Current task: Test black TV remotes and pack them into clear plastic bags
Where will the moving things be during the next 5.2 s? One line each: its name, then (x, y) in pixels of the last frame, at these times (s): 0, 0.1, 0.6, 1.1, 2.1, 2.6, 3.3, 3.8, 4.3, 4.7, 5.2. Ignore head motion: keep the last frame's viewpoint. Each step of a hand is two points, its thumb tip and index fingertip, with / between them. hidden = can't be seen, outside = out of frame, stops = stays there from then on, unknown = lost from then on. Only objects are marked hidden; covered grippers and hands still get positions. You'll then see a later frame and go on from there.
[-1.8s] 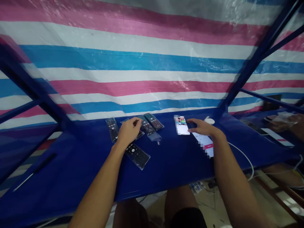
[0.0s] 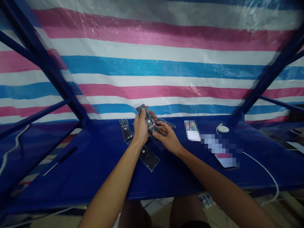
black TV remote: (149, 120) (150, 121) (158, 126) (167, 120) (158, 139) (159, 140) (151, 144) (150, 145) (150, 145) (150, 146) (148, 144)
clear plastic bag: (149, 121) (150, 122) (127, 102) (142, 127) stops
black battery cover: hidden hidden hidden hidden (171, 138) (171, 138) (175, 140) (179, 139) (176, 140) (177, 140) (171, 142)
left hand: (144, 107)/(147, 106) (143, 104)/(147, 104) (119, 88)/(125, 88) (132, 112)/(119, 110) (153, 146)/(153, 137) (153, 147)/(155, 137) (147, 150)/(148, 139) (146, 153)/(146, 138) (141, 147)/(142, 138) stops
right hand: (153, 132)/(155, 123) (158, 126)/(155, 125) (166, 125)/(164, 132) (176, 122)/(171, 117) (164, 140)/(166, 139) (166, 140)/(167, 138) (169, 144)/(167, 140) (174, 131)/(171, 138) (173, 133)/(170, 139) (173, 132)/(171, 139) (166, 148)/(161, 140)

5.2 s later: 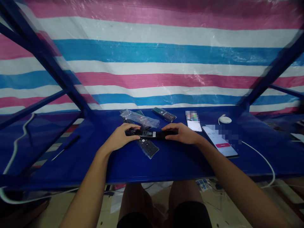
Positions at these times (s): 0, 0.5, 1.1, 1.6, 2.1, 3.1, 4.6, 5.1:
black TV remote: (147, 134) (149, 134) (150, 135) (171, 133) (184, 134) (139, 132) (189, 147) (183, 152)
clear plastic bag: (140, 118) (140, 118) (140, 118) (141, 120) (146, 125) (121, 163) (144, 150) (144, 152)
black battery cover: (170, 132) (168, 135) (166, 137) (179, 139) (195, 142) hidden (200, 150) (194, 152)
left hand: (141, 137)/(141, 128) (141, 138)/(141, 130) (142, 138)/(142, 128) (134, 123)/(134, 112) (128, 122)/(130, 117) (97, 174)/(98, 155) (129, 156)/(127, 144) (129, 157)/(128, 145)
right hand: (165, 138)/(161, 130) (163, 141)/(158, 134) (161, 143)/(157, 134) (169, 138)/(161, 129) (192, 148)/(187, 135) (137, 147)/(143, 136) (191, 155)/(189, 143) (186, 160)/(180, 146)

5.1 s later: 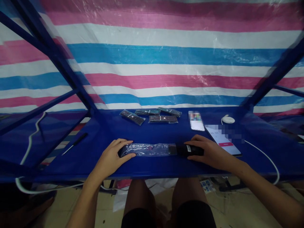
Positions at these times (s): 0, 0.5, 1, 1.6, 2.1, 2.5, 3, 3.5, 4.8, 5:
black TV remote: (187, 149) (179, 150) (173, 151) (162, 154) (159, 154) (159, 154) (167, 153) (169, 141) (165, 134) (165, 136)
clear plastic bag: (149, 149) (149, 153) (136, 153) (152, 154) (148, 155) (150, 156) (159, 155) (163, 144) (164, 128) (165, 133)
black battery cover: (198, 150) (193, 150) (185, 152) (173, 153) (170, 153) (170, 152) (180, 149) (179, 138) (164, 146) (165, 148)
left hand: (135, 153)/(133, 142) (142, 158)/(140, 139) (171, 158)/(172, 148) (139, 162)/(136, 141) (128, 165)/(126, 146) (128, 167)/(127, 148) (129, 172)/(127, 149) (128, 167)/(128, 150) (168, 111)/(167, 112) (167, 114)/(164, 115)
right hand: (189, 157)/(183, 144) (191, 156)/(185, 144) (188, 157)/(182, 147) (183, 160)/(180, 144) (175, 161)/(168, 142) (176, 159)/(173, 150) (181, 155)/(178, 147) (183, 134)/(180, 130) (169, 108)/(167, 100) (168, 115)/(166, 114)

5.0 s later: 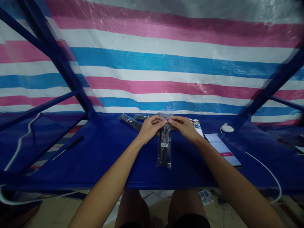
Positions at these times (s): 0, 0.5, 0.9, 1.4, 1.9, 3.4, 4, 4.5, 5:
black TV remote: (164, 144) (167, 145) (167, 146) (168, 145) (167, 146) (167, 150) (157, 143) (153, 129) (152, 131)
clear plastic bag: (164, 140) (167, 144) (167, 145) (168, 144) (167, 144) (167, 149) (161, 137) (155, 129) (153, 131)
black TV remote: (170, 118) (170, 118) (170, 118) (170, 118) (170, 118) (170, 118) (176, 114) (176, 125) (158, 147)
clear plastic bag: (170, 118) (170, 118) (170, 118) (170, 118) (170, 118) (170, 118) (176, 114) (176, 125) (158, 147)
small smartphone: (196, 127) (196, 127) (196, 127) (196, 127) (195, 128) (201, 121) stops
left hand: (167, 121)/(164, 121) (165, 124)/(164, 123) (165, 125)/(165, 128) (167, 134)/(168, 126) (168, 136)/(168, 125) (171, 142)/(171, 132) (155, 156)/(170, 149) (151, 131)/(159, 129) (164, 147)/(164, 138)
right hand: (169, 122)/(166, 120) (170, 126)/(166, 125) (168, 128)/(167, 130) (166, 137)/(165, 129) (191, 123)/(202, 121) (177, 121)/(176, 115) (181, 114)/(184, 109) (186, 110)/(187, 119) (166, 135)/(165, 134)

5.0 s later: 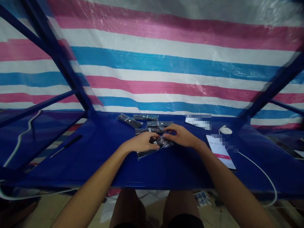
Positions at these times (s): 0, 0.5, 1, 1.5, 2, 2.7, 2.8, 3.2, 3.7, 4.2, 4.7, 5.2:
black TV remote: (155, 147) (152, 148) (150, 150) (150, 150) (156, 149) (153, 150) (153, 150) (153, 140) (165, 125) (155, 135) (161, 139) (155, 154)
clear plastic bag: (155, 148) (152, 150) (150, 151) (151, 151) (160, 147) (159, 148) (159, 148) (156, 138) (159, 112) (114, 128) (130, 142) (130, 142)
black battery cover: hidden hidden hidden hidden hidden hidden hidden hidden hidden (162, 133) (172, 135) (168, 147)
left hand: (161, 147)/(162, 139) (161, 138)/(156, 144) (162, 138)/(159, 144) (161, 140)/(160, 145) (157, 148)/(156, 140) (138, 152)/(137, 148) (138, 149)/(136, 150) (136, 130)/(136, 134) (154, 87)/(153, 90) (99, 111)/(95, 116) (135, 142)/(134, 132) (158, 159)/(158, 147)
right hand: (164, 136)/(163, 134) (163, 145)/(162, 142) (162, 145)/(162, 146) (164, 149)/(164, 149) (174, 140)/(173, 137) (181, 143)/(178, 137) (182, 143)/(178, 137) (180, 140)/(176, 134) (166, 142)/(164, 127) (163, 134)/(164, 133) (172, 129)/(169, 130) (160, 151)/(167, 153)

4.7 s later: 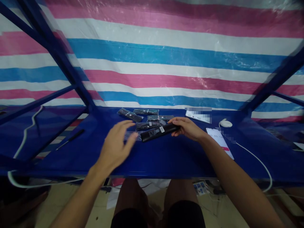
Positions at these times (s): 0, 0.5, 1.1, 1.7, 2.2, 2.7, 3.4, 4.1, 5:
black TV remote: (161, 131) (156, 145) (156, 147) (154, 145) (150, 146) (148, 148) (148, 148) (150, 149) (175, 139)
black battery cover: (171, 128) (168, 139) (169, 141) (179, 138) (178, 139) (178, 138) (170, 143) (165, 147) (172, 150)
left hand: (135, 134)/(134, 125) (158, 151)/(158, 139) (158, 152)/(158, 141) (157, 149)/(156, 138) (153, 153)/(151, 139) (138, 153)/(140, 141) (139, 153)/(141, 141) (141, 153)/(143, 144) (172, 156)/(163, 138)
right hand: (171, 122)/(169, 123) (160, 143)/(167, 145) (164, 148)/(161, 138) (173, 145)/(170, 134) (177, 147)/(172, 135) (177, 146)/(173, 136) (171, 145)/(162, 141) (163, 152)/(156, 145) (173, 142)/(171, 141)

